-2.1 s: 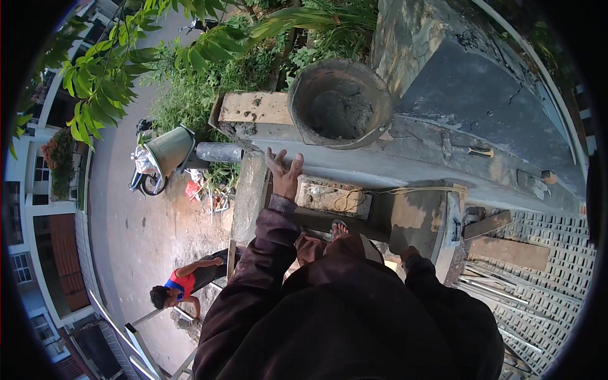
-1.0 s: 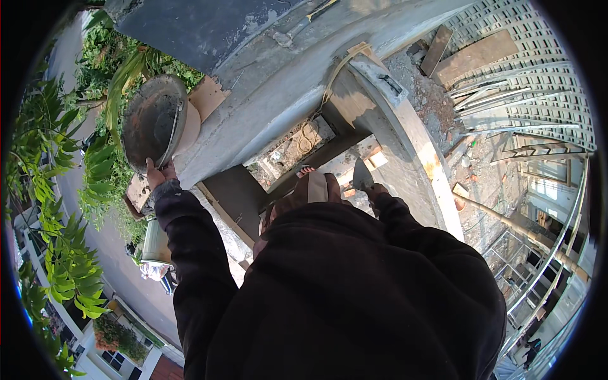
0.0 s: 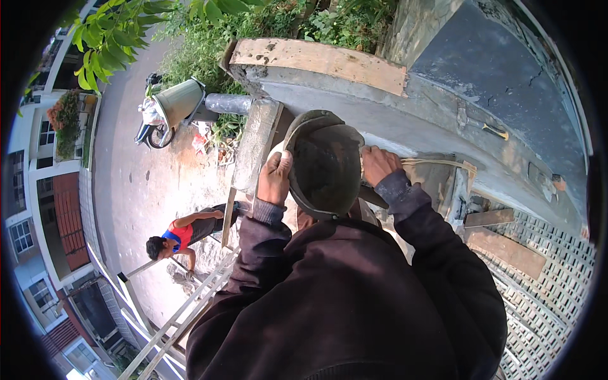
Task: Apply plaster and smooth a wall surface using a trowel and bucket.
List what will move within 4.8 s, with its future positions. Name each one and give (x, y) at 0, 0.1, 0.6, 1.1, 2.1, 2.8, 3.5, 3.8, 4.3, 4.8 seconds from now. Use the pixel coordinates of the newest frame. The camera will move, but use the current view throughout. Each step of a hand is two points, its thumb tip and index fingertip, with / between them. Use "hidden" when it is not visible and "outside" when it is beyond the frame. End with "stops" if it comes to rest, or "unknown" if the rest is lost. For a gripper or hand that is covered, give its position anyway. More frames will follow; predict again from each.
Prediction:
mortar-stained white bucket: (325, 165) (315, 167) (269, 178) (276, 179) (289, 178) (259, 182) (244, 220) (251, 224) (274, 206) (267, 205)
wooden-handled pointed trowel: (372, 197) (334, 161) (311, 172) (287, 183) (325, 176) (299, 180) (238, 164) (286, 96) (264, 105) (272, 93)
left hand: (287, 154)/(293, 162) (299, 161)/(297, 174) (270, 173)/(272, 182) (256, 187)/(265, 195) (273, 176)/(278, 184) (255, 193)/(263, 198) (238, 243)/(247, 245) (244, 248)/(253, 251) (262, 232)/(272, 237) (258, 229)/(267, 237)
right hand: (369, 163)/(369, 154) (341, 167)/(339, 161) (329, 181)/(326, 175) (304, 187)/(304, 184) (345, 173)/(348, 171) (318, 179)/(319, 170) (249, 159)/(252, 156) (295, 102)/(300, 98) (271, 116)/(278, 110) (274, 108)/(281, 104)

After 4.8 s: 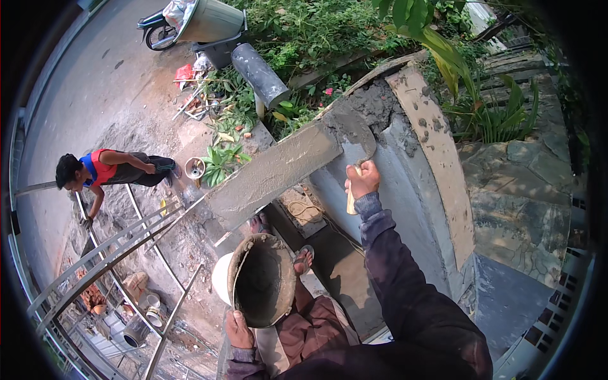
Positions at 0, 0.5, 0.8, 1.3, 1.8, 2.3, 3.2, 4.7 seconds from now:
mortar-stained white bucket: (257, 280) (269, 283) (303, 280) (318, 263) (260, 270) (246, 269) (276, 276) (232, 284)
wooden-handled pointed trowel: (361, 145) (392, 209) (328, 275) (335, 272) (275, 254) (356, 213) (379, 170) (323, 158)
left hand: (236, 312)/(241, 320) (252, 308)/(255, 314) (302, 294)/(295, 301) (295, 281)/(294, 286) (239, 290)/(244, 297) (224, 293)/(230, 299) (246, 297)/(248, 301) (214, 310)/(221, 318)
right hand: (349, 166)/(357, 167) (370, 231)/(375, 233) (342, 287)/(346, 280) (362, 290)/(362, 284) (336, 274)/(329, 252) (375, 244)/(377, 237) (350, 190)/(363, 192) (336, 208)/(334, 205)

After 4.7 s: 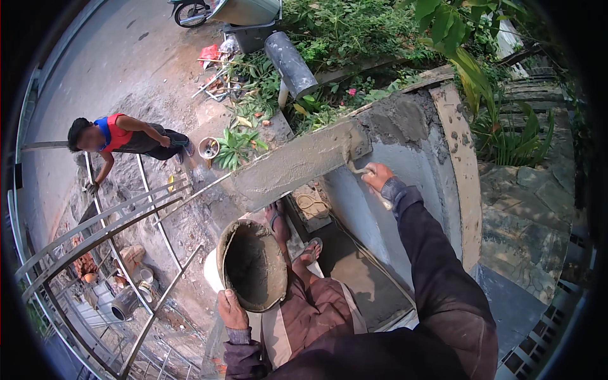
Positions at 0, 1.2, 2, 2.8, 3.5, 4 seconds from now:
mortar-stained white bucket: (249, 265) (287, 266) (336, 253) (252, 260) (265, 253) (261, 253)
wooden-handled pointed trowel: (355, 152) (413, 176) (348, 272) (365, 137) (362, 124) (361, 127)
left hand: (228, 290)/(232, 299) (262, 288)/(263, 296) (324, 264)/(318, 269) (228, 284)/(232, 292) (231, 282)/(236, 292) (231, 280)/(235, 291)
right hand: (362, 200)/(359, 198) (391, 195)/(399, 196) (372, 302)/(374, 293) (370, 162)/(375, 160) (347, 145)/(362, 139) (353, 149)/(363, 145)

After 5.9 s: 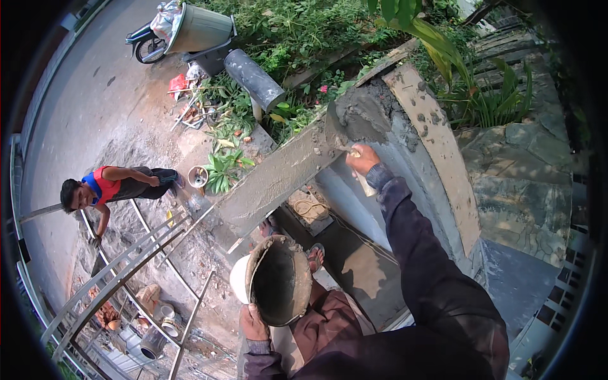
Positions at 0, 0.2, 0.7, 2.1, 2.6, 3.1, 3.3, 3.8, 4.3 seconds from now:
wooden-handled pointed trowel: (337, 135) (359, 141) (331, 182) (369, 180) (323, 172) (332, 152) (328, 149) (317, 149) (297, 176)
right hand: (348, 159)/(350, 157) (373, 175)/(373, 172) (368, 207)/(373, 192) (360, 205)/(371, 198) (324, 187)/(322, 195) (343, 163)/(341, 173) (341, 158)/(340, 168) (326, 158)/(325, 168) (307, 188)/(306, 198)

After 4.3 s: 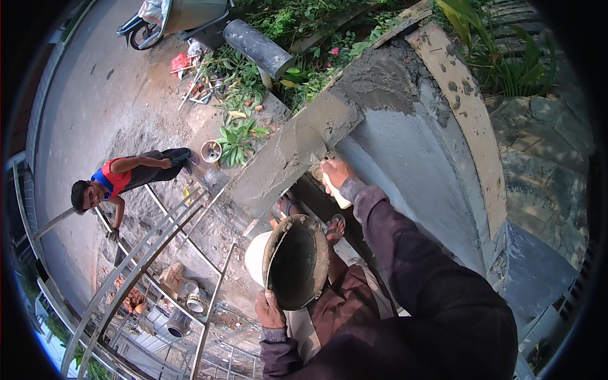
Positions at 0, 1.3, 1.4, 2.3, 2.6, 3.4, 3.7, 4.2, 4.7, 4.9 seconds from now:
mortar-stained white bucket: (290, 261) (321, 265) (336, 265) (317, 269) (276, 272) (295, 257) (316, 252) (281, 259) (260, 267) (274, 272)
wooden-handled pointed trowel: (313, 149) (350, 234) (356, 241) (357, 233) (295, 194) (335, 236) (343, 265) (351, 238) (461, 146) (430, 107)
left hand: (269, 291)/(272, 298) (309, 282)/(306, 290) (329, 277)/(323, 284) (297, 296)/(302, 298) (258, 299)/(266, 305) (309, 276)/(303, 284) (301, 277)/(305, 282) (251, 290)/(260, 291) (231, 303)/(242, 301) (243, 301)/(252, 302)
right hand: (324, 162)/(324, 173) (375, 255)/(378, 250) (367, 260)/(370, 254) (392, 257)/(398, 251) (349, 225)/(355, 204) (354, 241)/(354, 239) (383, 282)/(377, 270) (415, 254)/(419, 241) (468, 189)/(461, 180) (456, 142)/(457, 130)

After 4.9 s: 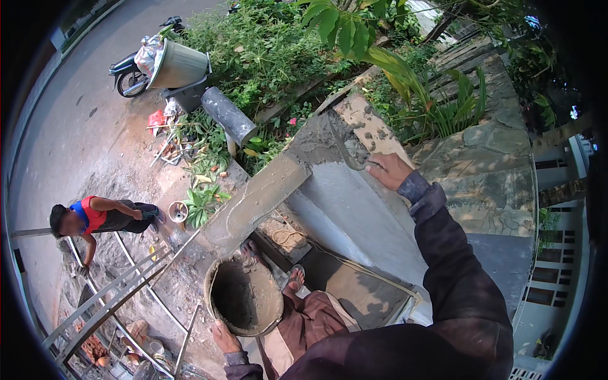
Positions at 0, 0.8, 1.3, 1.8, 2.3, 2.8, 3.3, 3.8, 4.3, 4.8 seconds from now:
mortar-stained white bucket: (243, 295) (244, 302) (251, 302) (260, 310) (247, 317) (252, 306) (259, 303) (253, 303) (251, 297) (257, 301)
wooden-handled pointed trowel: (350, 150) (364, 147) (370, 164) (288, 216) (313, 195) (312, 168) (338, 164) (341, 173) (357, 175) (304, 179)
left hand: (217, 321)/(224, 325) (222, 330)/(230, 334) (237, 324)/(243, 330) (242, 338)/(249, 344) (228, 345)/(236, 348) (231, 331)/(235, 340) (238, 327)/(242, 336) (233, 327)/(239, 334) (231, 321)/(238, 328) (235, 324)/(241, 332)
right hand: (370, 169)/(372, 162) (380, 159)/(384, 160) (392, 187)/(398, 182) (316, 225)/(317, 219) (316, 215)/(321, 215) (308, 191)/(317, 183) (328, 188)/(337, 183) (331, 203)/(338, 197) (340, 200)/(349, 197) (313, 195)/(317, 193)

